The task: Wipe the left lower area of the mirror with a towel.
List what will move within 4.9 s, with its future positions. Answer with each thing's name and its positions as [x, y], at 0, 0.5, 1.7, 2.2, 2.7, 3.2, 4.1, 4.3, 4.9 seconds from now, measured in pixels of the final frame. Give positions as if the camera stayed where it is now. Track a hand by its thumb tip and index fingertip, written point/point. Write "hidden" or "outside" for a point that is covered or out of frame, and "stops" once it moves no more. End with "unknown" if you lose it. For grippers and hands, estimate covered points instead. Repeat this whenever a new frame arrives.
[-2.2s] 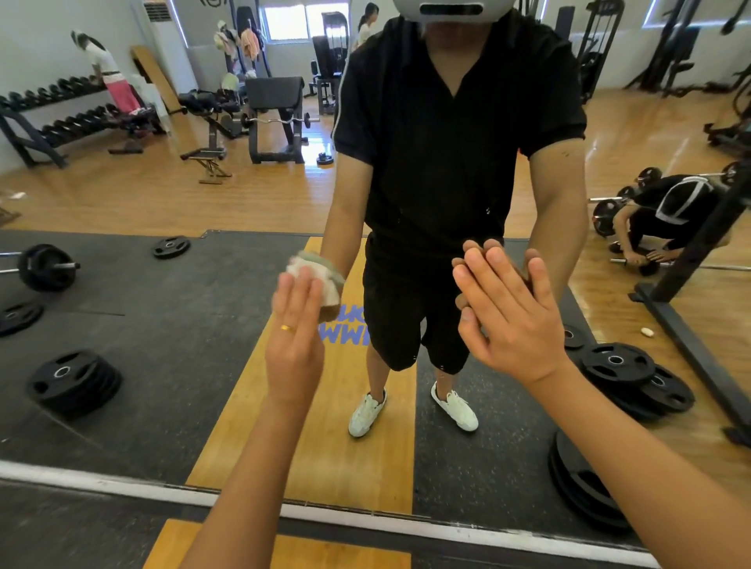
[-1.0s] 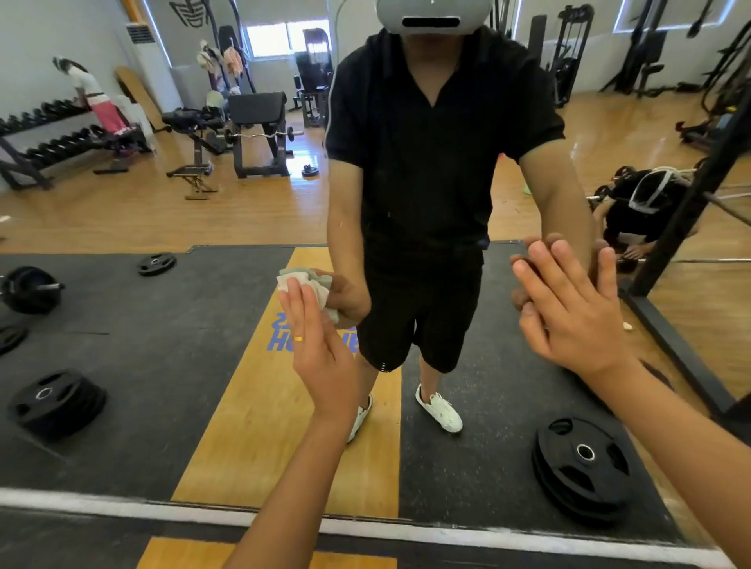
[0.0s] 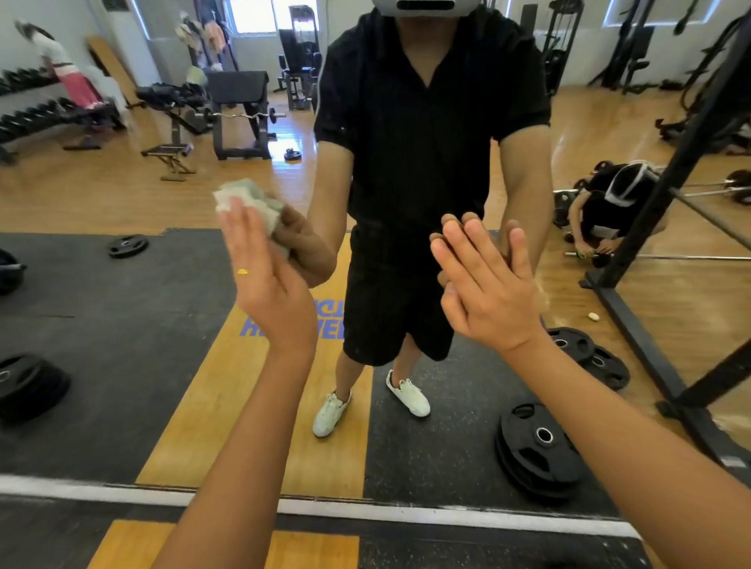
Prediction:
white folded towel: [244, 208] [260, 192] [311, 279] [349, 271] [301, 285] [370, 272] [469, 274] [446, 256] [532, 180]
left hand: [256, 250]/[241, 215] [271, 235]/[259, 193] [298, 308]/[310, 273] [347, 300]/[348, 266] [286, 311]/[296, 283] [374, 302]/[371, 271] [471, 305]/[474, 268] [443, 295]/[444, 253] [513, 214]/[531, 177]
right hand: [455, 273]/[443, 230] [456, 274]/[444, 231] [457, 273]/[446, 230] [449, 274]/[444, 230] [448, 273]/[444, 227] [453, 277]/[446, 231] [587, 289]/[584, 251] stops

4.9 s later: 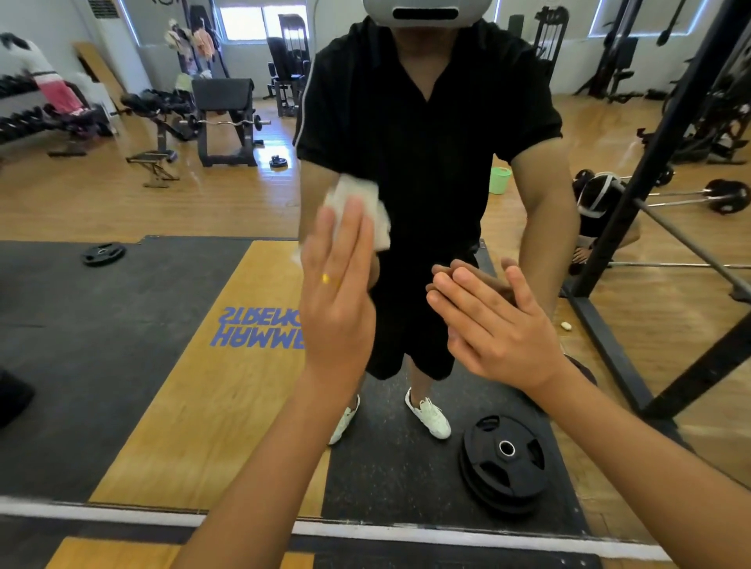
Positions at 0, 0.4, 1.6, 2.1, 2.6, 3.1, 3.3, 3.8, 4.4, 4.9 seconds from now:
white folded towel: [356, 214] [349, 323] [377, 290] [395, 211] [391, 318] [386, 335] [386, 335] [386, 335] [443, 232] [440, 306]
left hand: [341, 248]/[353, 211] [343, 349]/[348, 319] [378, 308]/[373, 280] [391, 254]/[391, 216] [383, 338]/[396, 308] [389, 355]/[393, 330] [388, 355]/[391, 333] [388, 364]/[389, 331] [440, 272]/[448, 231] [429, 335]/[441, 299]
right hand: [454, 313]/[438, 279] [455, 312]/[437, 279] [455, 314]/[438, 280] [454, 315]/[437, 281] [455, 316]/[437, 279] [454, 313]/[436, 278] [455, 314]/[436, 277] [579, 308]/[595, 259] [579, 301]/[585, 259] [582, 300]/[588, 259]

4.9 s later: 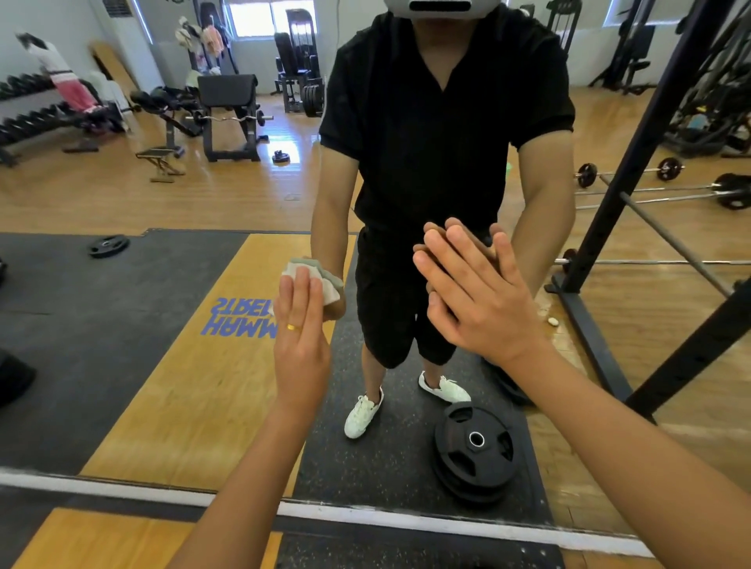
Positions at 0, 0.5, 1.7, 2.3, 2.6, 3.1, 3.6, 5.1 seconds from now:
white folded towel: [311, 284] [334, 233] [353, 277] [384, 256] [444, 209] [467, 193] [474, 255] [532, 285]
left hand: [305, 311]/[307, 277] [341, 257]/[328, 223] [351, 303]/[363, 271] [384, 286]/[392, 256] [436, 244]/[453, 208] [459, 232]/[476, 197] [472, 281]/[499, 255] [525, 309]/[564, 282]
right hand: [439, 279]/[428, 239] [438, 279]/[428, 240] [441, 282]/[425, 240] [543, 273]/[542, 225] [544, 273]/[543, 225] [544, 272]/[544, 224] [536, 273]/[544, 223] [644, 280]/[691, 226]

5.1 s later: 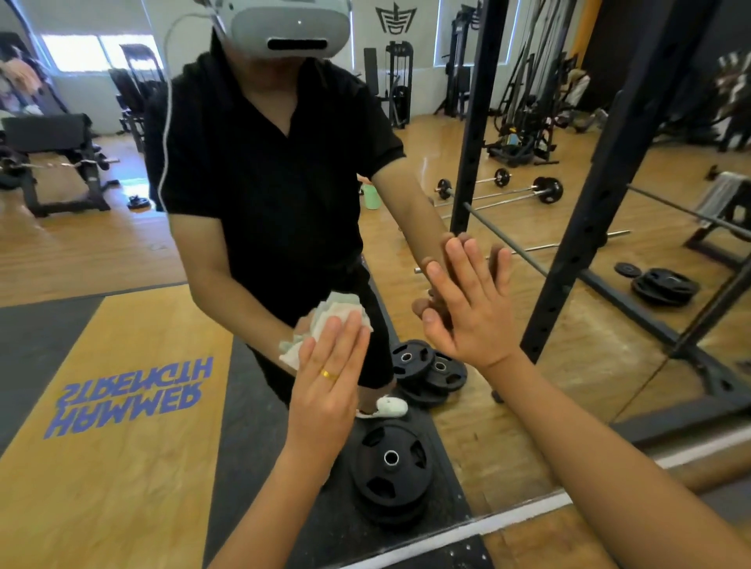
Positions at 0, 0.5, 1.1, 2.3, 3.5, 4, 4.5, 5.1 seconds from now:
white folded towel: [331, 325] [357, 280] [374, 251] [452, 296] [494, 269] [513, 245] [503, 242] [492, 294]
left hand: [333, 349]/[355, 318] [358, 309]/[370, 276] [371, 286]/[386, 246] [462, 324]/[461, 289] [492, 296]/[499, 264] [516, 273]/[518, 241] [501, 283]/[505, 247] [488, 320]/[499, 284]
right hand: [427, 299]/[435, 251] [424, 298]/[433, 252] [429, 295]/[433, 250] [536, 289]/[540, 250] [536, 287]/[543, 249] [536, 287]/[543, 249] [538, 285]/[543, 249] [613, 285]/[641, 239]

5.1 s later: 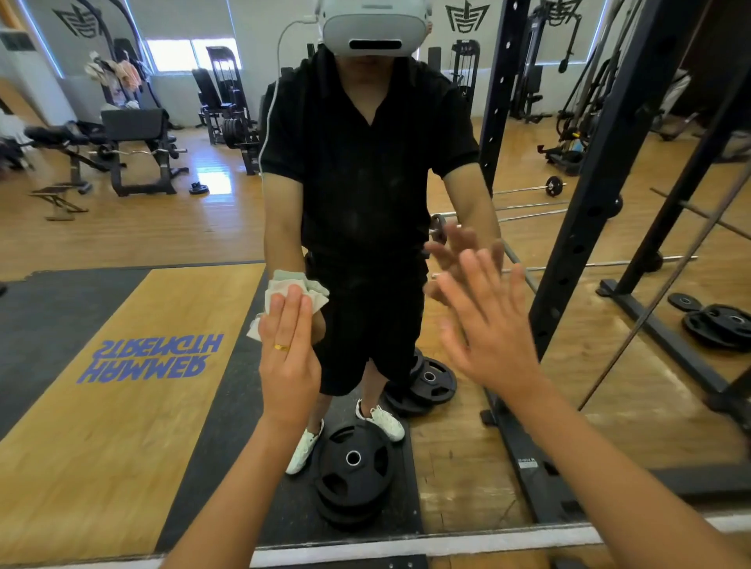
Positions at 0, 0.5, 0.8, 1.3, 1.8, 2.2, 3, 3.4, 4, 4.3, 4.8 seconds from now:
white folded towel: [291, 302] [326, 284] [365, 202] [382, 193] [384, 252] [417, 235] [424, 278] [419, 285] [416, 288] [419, 289] [490, 255]
left hand: [289, 328]/[295, 292] [333, 311]/[338, 280] [365, 236]/[376, 201] [370, 233]/[387, 194] [377, 279]/[393, 249] [411, 266]/[429, 230] [420, 300]/[440, 272] [419, 308]/[437, 282] [414, 312]/[436, 281] [419, 311]/[429, 283] [490, 293]/[498, 255]
right hand: [439, 309]/[443, 261] [475, 298]/[499, 252] [476, 297]/[499, 251] [475, 296]/[498, 252] [475, 295]/[499, 251] [476, 295]/[499, 251] [476, 295]/[500, 250] [477, 294]/[501, 249] [540, 299]/[568, 252] [575, 281]/[614, 236] [571, 284]/[618, 241]

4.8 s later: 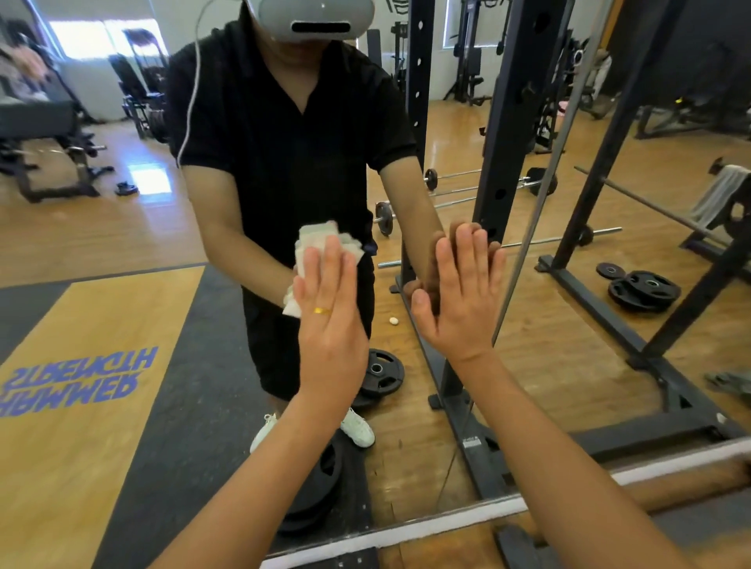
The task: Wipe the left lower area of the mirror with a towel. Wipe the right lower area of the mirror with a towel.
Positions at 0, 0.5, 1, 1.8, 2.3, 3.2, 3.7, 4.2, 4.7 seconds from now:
white folded towel: [324, 258] [336, 271] [354, 230] [364, 269] [357, 285] [395, 294] [472, 252] [470, 269] [460, 294]
left hand: [334, 298]/[328, 258] [326, 305]/[339, 266] [358, 271]/[365, 227] [368, 316]/[371, 281] [235, 372]/[168, 378] [228, 337]/[179, 357] stops
right hand: [421, 281]/[450, 233] [422, 282]/[451, 233] [422, 281]/[453, 232] [394, 333]/[387, 288] [354, 311]/[369, 276] [394, 307]/[407, 281] [461, 276]/[481, 247] [454, 296]/[472, 264] [445, 319]/[459, 289]

